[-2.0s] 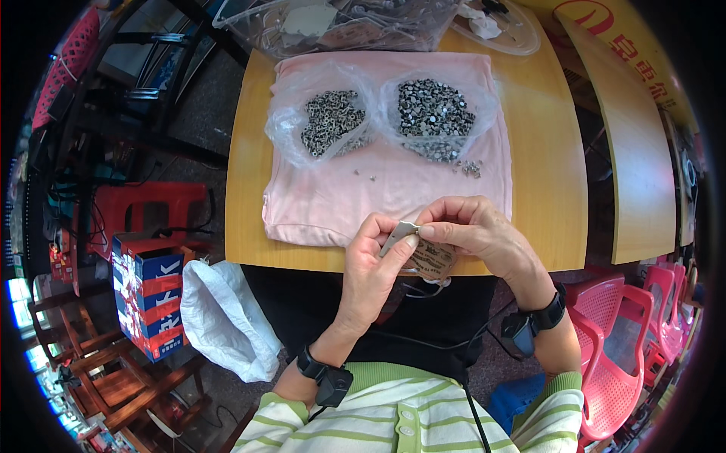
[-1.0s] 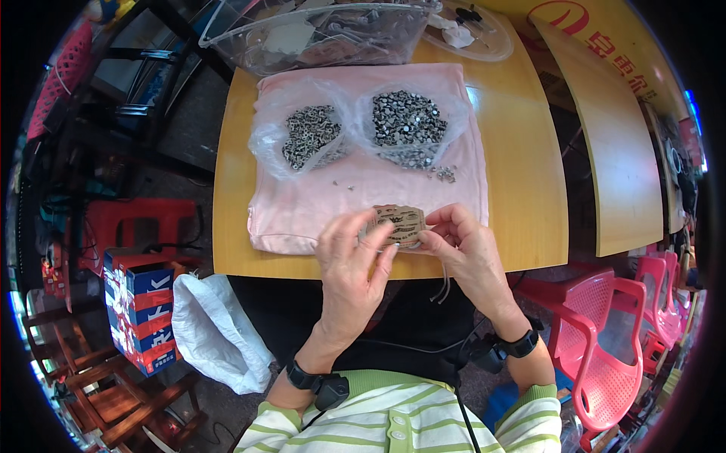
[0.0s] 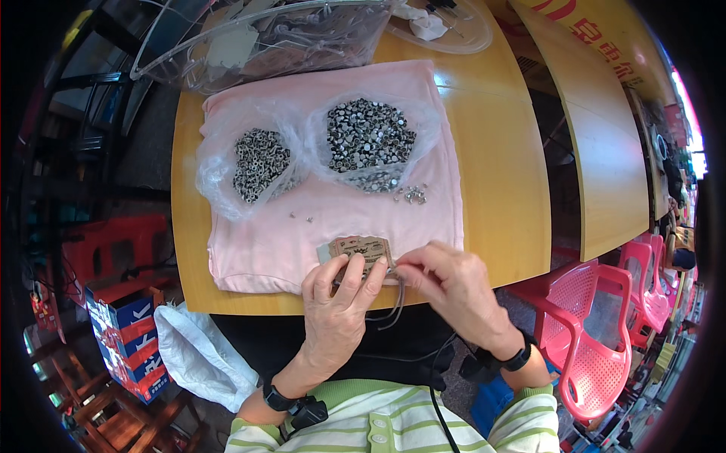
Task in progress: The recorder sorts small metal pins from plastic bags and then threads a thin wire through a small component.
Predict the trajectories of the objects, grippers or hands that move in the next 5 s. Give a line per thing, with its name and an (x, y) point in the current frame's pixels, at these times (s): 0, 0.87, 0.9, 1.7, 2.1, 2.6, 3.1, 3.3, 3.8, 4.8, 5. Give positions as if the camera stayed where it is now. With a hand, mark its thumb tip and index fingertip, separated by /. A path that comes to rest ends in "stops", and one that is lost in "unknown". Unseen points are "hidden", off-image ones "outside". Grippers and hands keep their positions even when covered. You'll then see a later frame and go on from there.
small silver rivet pin: hidden hidden hidden (375, 159) (397, 233) (400, 243) (387, 248) stops
right hand: (410, 270)/(413, 259) (383, 142)/(382, 132) (380, 142)/(380, 132) (396, 162)/(396, 155) (418, 249)/(411, 236) (415, 245)/(412, 237) (406, 249)/(402, 242) (405, 246)/(407, 238) (406, 249)/(414, 243) (398, 206)/(400, 198) (376, 154)/(374, 145)

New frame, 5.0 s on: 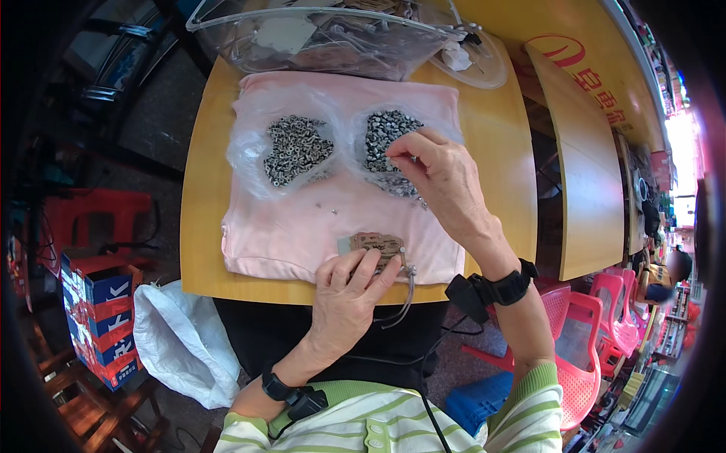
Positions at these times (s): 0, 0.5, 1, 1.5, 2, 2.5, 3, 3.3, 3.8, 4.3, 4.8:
small silver rivet pin: hidden (380, 163) (382, 241) (376, 236) stops
left hand: (365, 287)/(396, 261) (375, 289)/(395, 260) (376, 291)/(388, 261) (377, 290)/(395, 263) (379, 293)/(396, 266) (379, 298)/(395, 270) (372, 294)/(390, 265) unknown
right hand: (402, 161)/(402, 153) (394, 163)/(396, 161) (400, 241)/(395, 235) (395, 237)/(392, 232) (392, 236)/(396, 233) (390, 238)/(398, 238) (400, 160)/(400, 152) (385, 153)/(383, 146) (382, 151)/(384, 144) (393, 150)/(397, 146) (395, 149)/(396, 142)

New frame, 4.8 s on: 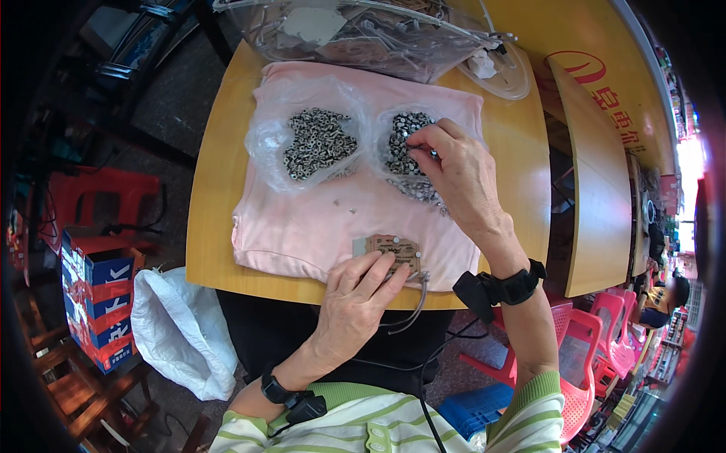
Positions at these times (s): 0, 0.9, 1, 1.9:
small silver rivet pin: hidden (409, 213) (409, 213) (379, 238)
right hand: (419, 153)/(421, 146) (430, 216)/(429, 209) (426, 216)/(425, 211) (389, 238)/(389, 232)

